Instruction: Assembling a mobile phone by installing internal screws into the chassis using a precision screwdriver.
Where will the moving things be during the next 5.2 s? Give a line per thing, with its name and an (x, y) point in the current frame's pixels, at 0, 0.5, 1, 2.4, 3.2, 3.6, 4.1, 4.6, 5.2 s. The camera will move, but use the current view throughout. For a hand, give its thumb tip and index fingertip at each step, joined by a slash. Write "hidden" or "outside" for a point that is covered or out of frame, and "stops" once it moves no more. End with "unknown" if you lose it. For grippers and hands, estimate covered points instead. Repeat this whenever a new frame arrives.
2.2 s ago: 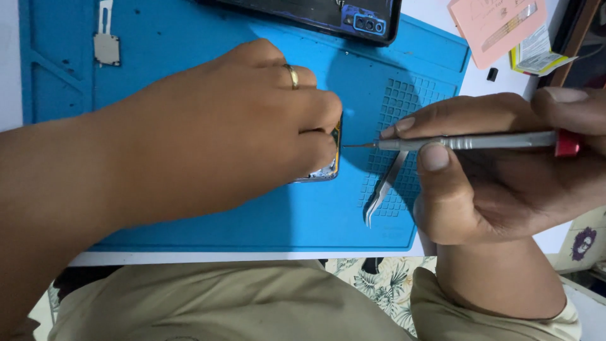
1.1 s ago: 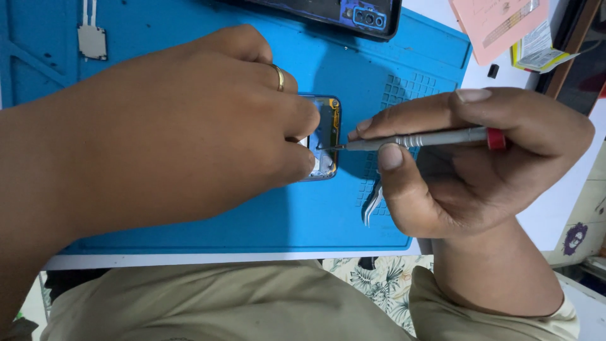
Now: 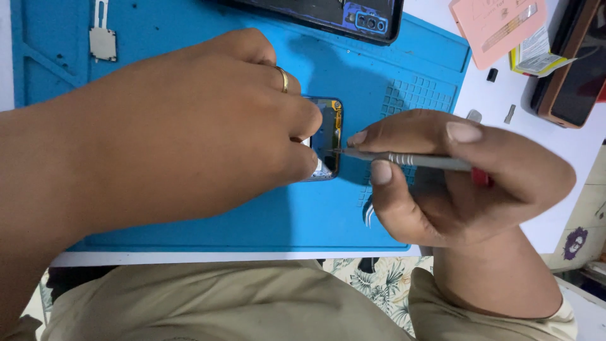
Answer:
silver precision screwdriver with red cap: (415, 161) (407, 173) (389, 171) (527, 70) (460, 27) (461, 36) (449, 30) (466, 75) (464, 96)
tiny phone screw: hidden hidden hidden hidden hidden hidden outside (332, 47) (324, 67)
left hand: (267, 163)/(285, 175) (261, 149)/(268, 174) (261, 150)/(262, 178) (275, 155)/(288, 167) (300, 156)/(263, 153) (305, 87)/(289, 48) (306, 89)/(279, 61) (312, 86)/(317, 16) (322, 76)/(307, 82)
right hand: (389, 160)/(452, 119) (372, 166)/(461, 165) (357, 179)/(415, 139) (433, 94)/(593, 22) (453, 34)/(514, 31) (451, 46)/(518, 39) (441, 37)/(499, 35) (473, 75)/(561, 75) (469, 97)/(563, 86)

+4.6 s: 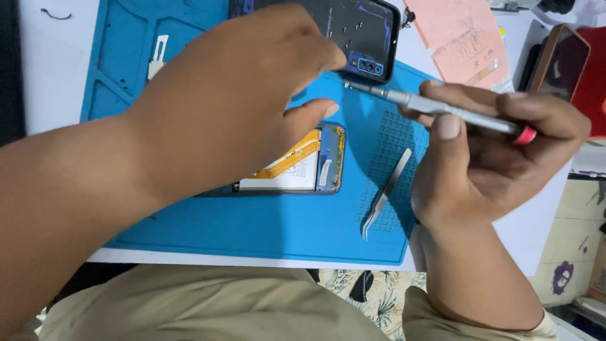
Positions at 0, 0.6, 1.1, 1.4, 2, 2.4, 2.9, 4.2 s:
silver precision screwdriver with red cap: (445, 111) (445, 125) (445, 124) (451, 126) (438, 159) (420, 159) stops
tiny phone screw: (347, 85) (338, 99) (337, 98) (344, 100) (347, 162) (339, 162) (338, 163) (339, 155)
left hand: (327, 114)/(335, 62) (337, 106)/(323, 110) (334, 109)/(318, 112) (330, 101)/(308, 114) (283, 135)/(301, 136) (283, 138)/(298, 139) (285, 139)/(297, 140) (279, 135)/(293, 143)
right hand: (450, 111)/(509, 114) (448, 126)/(511, 121) (443, 126)/(510, 124) (453, 128)/(520, 122) (426, 152)/(485, 137) (407, 156)/(461, 139) (407, 159)/(456, 141) (412, 160)/(471, 141)

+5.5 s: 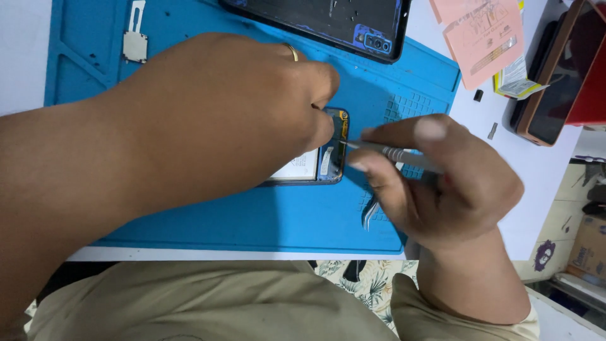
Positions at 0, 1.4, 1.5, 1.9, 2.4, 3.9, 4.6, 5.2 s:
silver precision screwdriver with red cap: (400, 156) (407, 154) (404, 155) (502, 156) (476, 168) (445, 133) (431, 142) (424, 151)
left hand: (274, 123)/(295, 137) (285, 124)/(288, 137) (285, 122)/(282, 137) (326, 132)/(314, 148) (330, 136)/(314, 155) (273, 130)/(281, 142) (282, 132)/(285, 139) (276, 129)/(276, 142)
right hand: (361, 158)/(422, 121) (381, 167)/(438, 126) (370, 167)/(432, 131) (420, 154)/(593, 117) (453, 160)/outside (411, 140)/(534, 93) (400, 146)/(489, 106) (391, 154)/(485, 123)

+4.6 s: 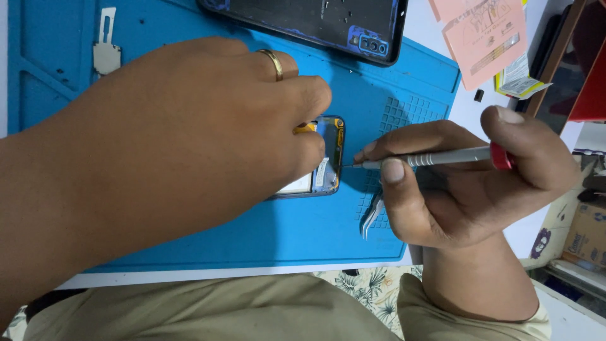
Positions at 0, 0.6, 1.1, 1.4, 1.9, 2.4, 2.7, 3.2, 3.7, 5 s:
silver precision screwdriver with red cap: (428, 159) (421, 169) (408, 186) (406, 196) (400, 186) (395, 189) (400, 183) (405, 182) (399, 174) (536, 205)
left hand: (270, 147)/(274, 153) (264, 143)/(264, 157) (270, 140)/(270, 151) (268, 138)/(272, 149) (266, 138)/(270, 149) (251, 123)/(260, 141) (239, 127)/(246, 149) (242, 85)/(242, 106) (329, 225)/(324, 252) (351, 190)/(347, 185)
right hand: (396, 161)/(491, 123) (386, 170)/(487, 145) (359, 195)/(455, 185) (375, 207)/(420, 211) (404, 194)/(436, 190) (387, 216)/(414, 201) (388, 204)/(417, 192) (400, 203)/(427, 194) (379, 191)/(419, 181) (484, 186)/outside

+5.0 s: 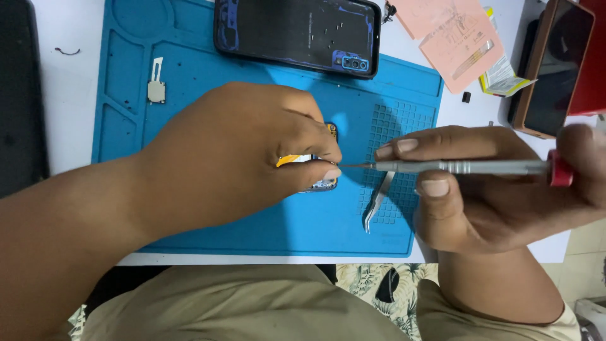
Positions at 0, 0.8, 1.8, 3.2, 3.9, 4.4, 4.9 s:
silver precision screwdriver with red cap: (459, 168) (440, 177) (437, 183) (359, 198) (362, 199) (367, 205) (359, 213)
left hand: (330, 176)/(332, 175) (322, 162)/(333, 165) (324, 172)/(331, 167) (277, 154)/(259, 170) (291, 161)/(273, 163) (304, 49)/(289, 53) (304, 31)/(297, 42)
right hand: (432, 162)/(566, 140) (456, 182)/(401, 140) (485, 177)/(396, 151) (339, 212)/(365, 203) (350, 216)/(354, 207) (350, 215)/(349, 218) (354, 212)/(334, 230)

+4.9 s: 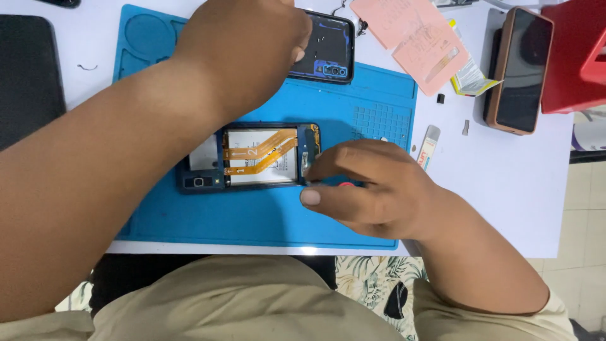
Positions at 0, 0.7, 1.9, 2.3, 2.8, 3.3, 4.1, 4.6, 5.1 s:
silver precision screwdriver with red cap: (329, 185) (452, 114) (414, 141) (416, 143) (410, 143) (410, 147) (408, 149) (356, 155) (349, 162)
tiny phone screw: hidden hidden (321, 136) (323, 136) (321, 127) (319, 130) (314, 139) (305, 161) (305, 166)
left hand: (289, 44)/(283, 53) (302, 95)/(307, 133) (320, 116)/(315, 152) (319, 118)/(316, 151) (320, 117)/(320, 148) (319, 113)/(317, 147) (296, 82)/(275, 126) (272, 196)/(283, 157) (278, 189)/(285, 155)
right hand: (328, 187)/(307, 198) (383, 147)/(485, 94) (398, 141)/(473, 129) (401, 146)/(485, 127) (392, 144)/(469, 132) (385, 150)/(456, 122) (385, 144)/(442, 109) (347, 160)/(377, 136) (341, 168)/(362, 147)

